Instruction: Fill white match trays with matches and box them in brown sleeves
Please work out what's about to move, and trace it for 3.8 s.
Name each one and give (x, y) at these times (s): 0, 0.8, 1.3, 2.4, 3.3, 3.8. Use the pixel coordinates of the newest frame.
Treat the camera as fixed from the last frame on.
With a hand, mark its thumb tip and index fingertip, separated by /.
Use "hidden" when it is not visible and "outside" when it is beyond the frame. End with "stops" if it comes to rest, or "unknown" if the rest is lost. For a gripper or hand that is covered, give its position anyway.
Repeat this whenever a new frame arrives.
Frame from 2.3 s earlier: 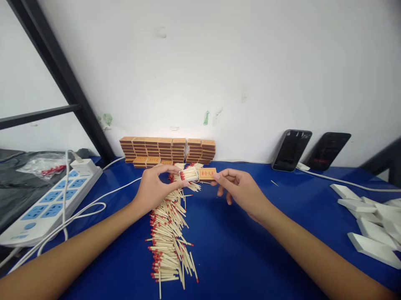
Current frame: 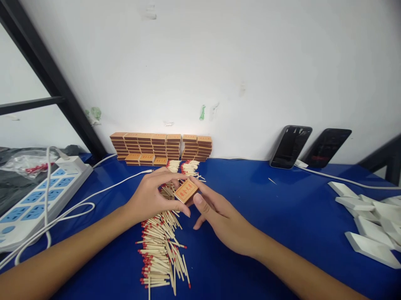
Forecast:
brown matchbox sleeve: (186, 191) (159, 158) (161, 158) (158, 159) hidden hidden
left hand: (189, 215)/(190, 177) (160, 164)/(156, 154) (155, 159)/(157, 156) (158, 166)/(168, 159) (164, 170)/(168, 166) (165, 171)/(168, 168)
right hand: (194, 196)/(186, 176) (203, 189)/(198, 181) (204, 188)/(201, 186) (217, 182)/(215, 185) (318, 165)/(324, 174) (309, 172)/(318, 173)

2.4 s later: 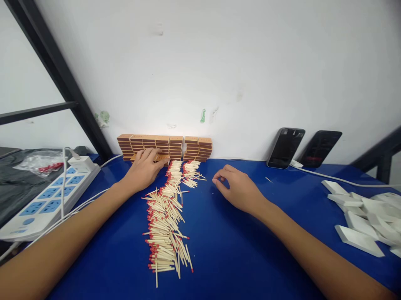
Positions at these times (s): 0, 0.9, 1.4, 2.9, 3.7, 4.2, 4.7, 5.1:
small bunch of red-tipped matches: hidden hidden hidden (193, 183) (209, 191) stops
left hand: (163, 165)/(171, 159) (169, 169)/(172, 165) (170, 169)/(172, 167) (192, 220)/(192, 204) (193, 219)/(194, 202) (193, 215)/(193, 200) stops
right hand: (217, 180)/(215, 183) (311, 164)/(318, 173) (303, 171)/(311, 172) (197, 185)/(200, 186) (216, 191)/(219, 194) stops

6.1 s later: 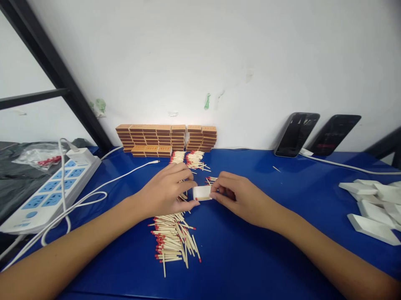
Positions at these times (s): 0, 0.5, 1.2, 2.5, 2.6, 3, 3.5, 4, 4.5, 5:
red-tipped match: hidden hidden hidden (244, 239) (244, 239) (245, 235) (236, 209) (224, 195) (205, 196) hidden
red-tipped match: hidden hidden hidden (234, 201) (233, 205) (233, 205) (234, 204) (224, 194) (205, 196) hidden
left hand: (201, 202)/(198, 188) (197, 199)/(194, 187) (196, 198)/(194, 186) (197, 197)/(195, 186) (197, 198)/(195, 186) (197, 199)/(195, 186) (198, 200)/(195, 186) (200, 199)/(198, 186) (204, 201)/(202, 188) (198, 194)/(195, 184)
right hand: (214, 192)/(215, 196) (218, 188)/(221, 191) (222, 189)/(225, 193) (233, 207)/(234, 207) (247, 223)/(242, 218) (247, 236)/(251, 234) (237, 209)/(234, 201) (227, 195)/(232, 199) (212, 193)/(213, 194) (220, 182)/(220, 183)

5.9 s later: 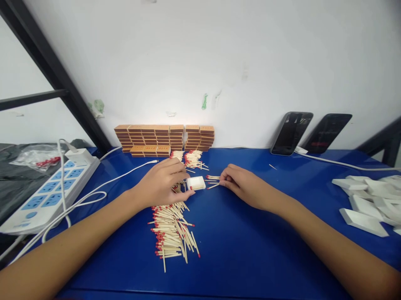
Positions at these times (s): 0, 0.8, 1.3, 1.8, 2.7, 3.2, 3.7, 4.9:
white match tray: (196, 183) (195, 183) (199, 188) (201, 190) stops
small bunch of red-tipped matches: (212, 178) (212, 178) (212, 178) (212, 178) (213, 177) (213, 177) (204, 192) hidden
pair of red-tipped matches: (214, 186) (214, 189) (209, 187) (203, 194) hidden hidden hidden hidden
left hand: (193, 191)/(191, 181) (193, 191)/(190, 181) (197, 195)/(195, 184) (200, 200)/(198, 188) (197, 197)/(196, 186) (198, 198)/(196, 186) (202, 201)/(198, 189) (200, 200)/(197, 186)
right hand: (222, 180)/(223, 185) (222, 186)/(224, 189) (218, 184)/(219, 189) (212, 190)/(212, 192) (220, 179)/(221, 182) (220, 179)/(221, 181) (211, 189)/(211, 192) (220, 179)/(219, 181)

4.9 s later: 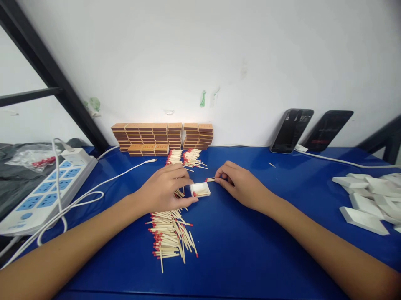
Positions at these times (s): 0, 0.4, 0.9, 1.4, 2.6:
red-tipped match: (211, 180) (212, 181) (203, 189) hidden hidden
right hand: (218, 178)/(218, 180) (219, 179)/(219, 182) (211, 187)/(210, 189) (223, 170)/(225, 176) (212, 171)/(212, 173)

